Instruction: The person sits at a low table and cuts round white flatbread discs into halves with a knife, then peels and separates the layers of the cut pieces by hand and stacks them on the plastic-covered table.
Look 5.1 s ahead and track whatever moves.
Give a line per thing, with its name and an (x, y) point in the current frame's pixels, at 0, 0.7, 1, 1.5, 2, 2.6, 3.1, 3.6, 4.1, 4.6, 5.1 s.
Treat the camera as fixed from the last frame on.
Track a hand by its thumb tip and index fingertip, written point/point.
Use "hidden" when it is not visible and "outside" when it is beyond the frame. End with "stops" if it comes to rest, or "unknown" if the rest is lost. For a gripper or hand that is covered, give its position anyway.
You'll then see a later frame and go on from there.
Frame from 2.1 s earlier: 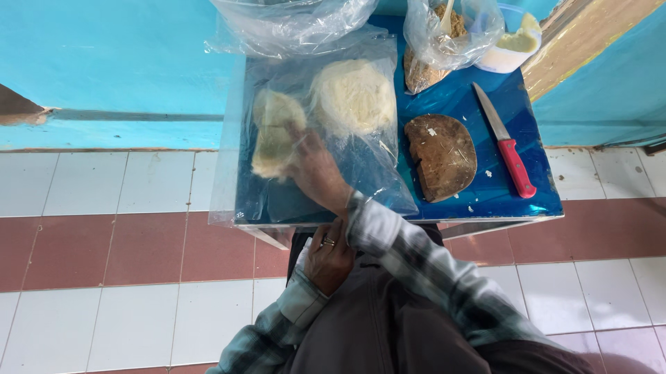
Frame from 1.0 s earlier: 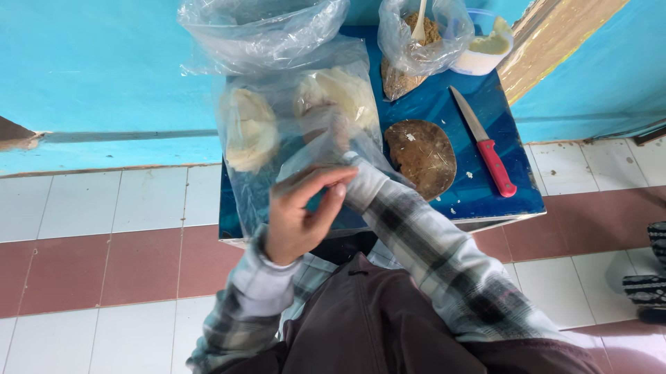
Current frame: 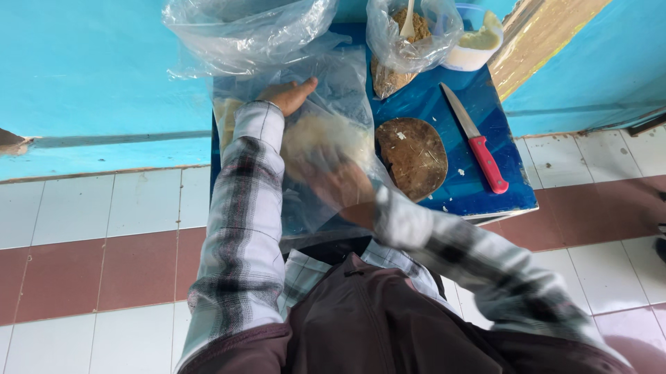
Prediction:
stack of round flatbreads: (327, 148) (405, 112) (327, 155) (328, 164) stops
thin round flatbread sheet: hidden hidden hidden (329, 158) (324, 152) (326, 143) (328, 149) (353, 171) (412, 138) (408, 159) (418, 155)
left hand: (320, 77)/(299, 81) (336, 198)/(336, 176) (273, 161)/(296, 152) (303, 173)/(291, 146) (324, 166)/(317, 157) (322, 156)/(312, 145) (318, 154)/(319, 148) (319, 176)/(328, 166) (391, 162)/(400, 152) (400, 191)/(402, 181) (319, 204)/(314, 186)
right hand: (321, 177)/(300, 154) (440, 127)/(440, 96) (333, 182)/(317, 153) (359, 172)/(359, 165) (335, 156)/(336, 151) (333, 144)/(330, 130) (338, 155)/(334, 137) (375, 153)/(367, 149) (438, 141)/(436, 132) (442, 157)/(433, 151) (370, 184)/(368, 171)

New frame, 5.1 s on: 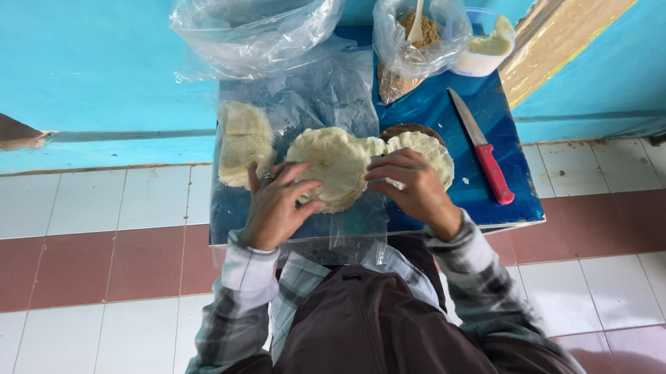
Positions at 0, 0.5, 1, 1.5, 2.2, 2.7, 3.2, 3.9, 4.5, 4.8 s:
thin round flatbread sheet: (328, 164) (326, 163) (326, 164) (327, 155) (332, 123) (392, 116) (425, 160) stops
left hand: (322, 207)/(318, 189) (336, 198)/(330, 191) (330, 199)/(326, 193) (325, 168)/(320, 167) (321, 176)/(310, 138) (349, 162)/(325, 125) (388, 157)/(390, 158) (393, 154)/(388, 143) (394, 159)/(390, 139) (393, 161)/(395, 144)
right hand: (374, 189)/(371, 176) (352, 187)/(349, 181) (351, 183)/(349, 175) (338, 178)/(332, 165) (347, 108)/(349, 105) (419, 97)/(414, 96) (454, 138)/(450, 135) (440, 142)/(445, 140) (437, 142)/(446, 134) (441, 139)/(448, 130)

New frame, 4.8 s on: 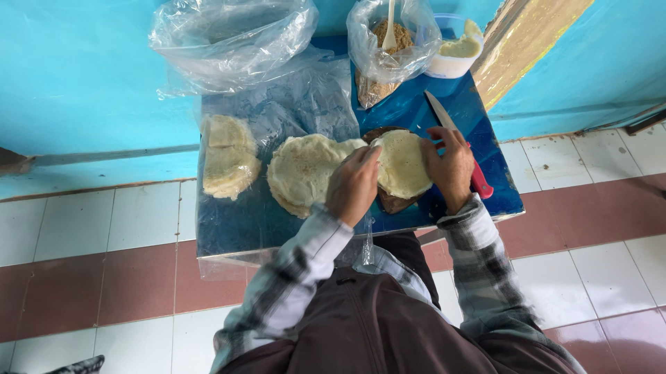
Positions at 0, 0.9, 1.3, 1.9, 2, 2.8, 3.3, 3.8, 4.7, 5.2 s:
thin round flatbread sheet: (307, 170) (307, 168) (309, 164) (305, 163) (305, 163) (303, 157) (312, 138) (315, 127) (393, 108) (402, 163)
left hand: (378, 164)/(379, 148) (317, 203)/(312, 193) (311, 185)/(303, 179) (325, 207)/(316, 188) (326, 209)/(317, 191) (331, 206)/(323, 195) (329, 207)/(323, 195) (332, 199)/(328, 176) (334, 181)/(332, 162) (375, 188)/(378, 181)
right hand: (424, 140)/(430, 131) (322, 193)/(323, 186) (320, 181)/(321, 172) (321, 183)/(318, 172) (319, 174)/(319, 163) (314, 162)/(313, 140) (315, 129)/(315, 109) (317, 115)/(317, 96) (409, 94)/(409, 92) (409, 149)/(421, 145)

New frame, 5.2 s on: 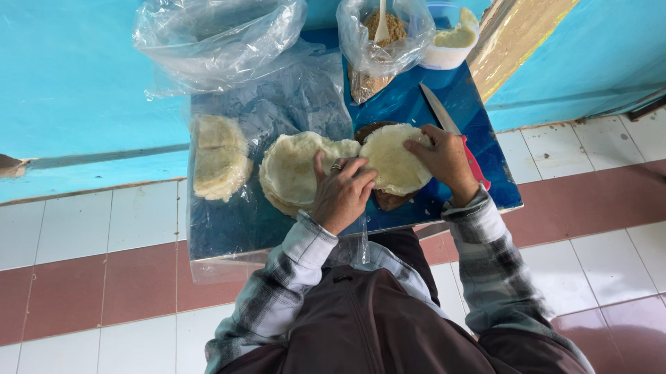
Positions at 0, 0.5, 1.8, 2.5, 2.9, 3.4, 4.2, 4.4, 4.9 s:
thin round flatbread sheet: (299, 169) (299, 169) (300, 161) (317, 116) (358, 90) (406, 157) (396, 159) stops
left hand: (371, 184)/(375, 177) (318, 198)/(311, 189) (315, 201)/(314, 186) (322, 208)/(321, 194) (319, 176)/(308, 152) (366, 162)/(371, 159) (368, 143)/(364, 138) (368, 149)/(364, 138) (307, 187)/(306, 181)
right hand: (406, 143)/(418, 138) (364, 162)/(364, 150) (313, 178)/(307, 161) (325, 92)/(328, 96) (374, 77)/(362, 74) (429, 130)/(421, 128) (410, 140)/(420, 136) (408, 142)/(419, 129) (364, 166)/(364, 158)

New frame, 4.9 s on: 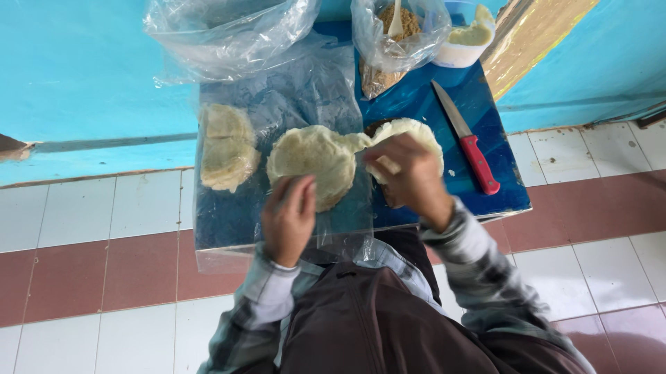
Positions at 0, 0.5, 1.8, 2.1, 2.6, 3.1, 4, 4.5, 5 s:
thin round flatbread sheet: (311, 163) (308, 163) (304, 154) (301, 153) (303, 150) (316, 125) (383, 106) (412, 154) (406, 155)
left hand: (313, 181)/(312, 176) (289, 191)/(288, 185) (306, 196)/(303, 183) (311, 190)/(308, 185) (311, 197)/(309, 179) (314, 199)/(310, 184) (345, 151)/(332, 123) (398, 129)/(393, 124) (384, 136)/(381, 130)
right hand: (371, 163)/(372, 154) (310, 198)/(316, 183) (304, 165)/(303, 158) (307, 161)/(305, 154) (304, 165)/(305, 144) (309, 111)/(313, 101) (394, 74)/(396, 72) (434, 131)/(436, 131) (417, 142)/(430, 129)

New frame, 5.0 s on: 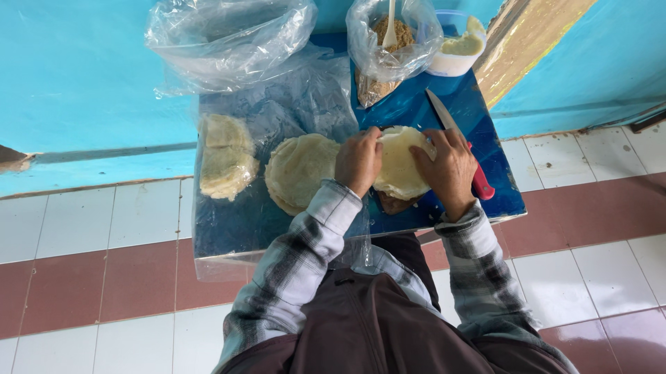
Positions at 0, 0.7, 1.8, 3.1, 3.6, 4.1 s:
thin round flatbread sheet: (303, 169) (309, 170) (311, 152) (416, 156) (401, 161) (405, 160)
left hand: (381, 143)/(378, 137) (288, 182)/(287, 176) (311, 168)/(303, 161) (390, 147)/(394, 146) (378, 156)/(370, 131) (393, 169)/(391, 148)
right hand: (414, 148)/(426, 136) (317, 207)/(313, 188) (319, 158)/(318, 148) (434, 131)/(435, 139) (420, 147)/(431, 126) (423, 153)/(423, 138)

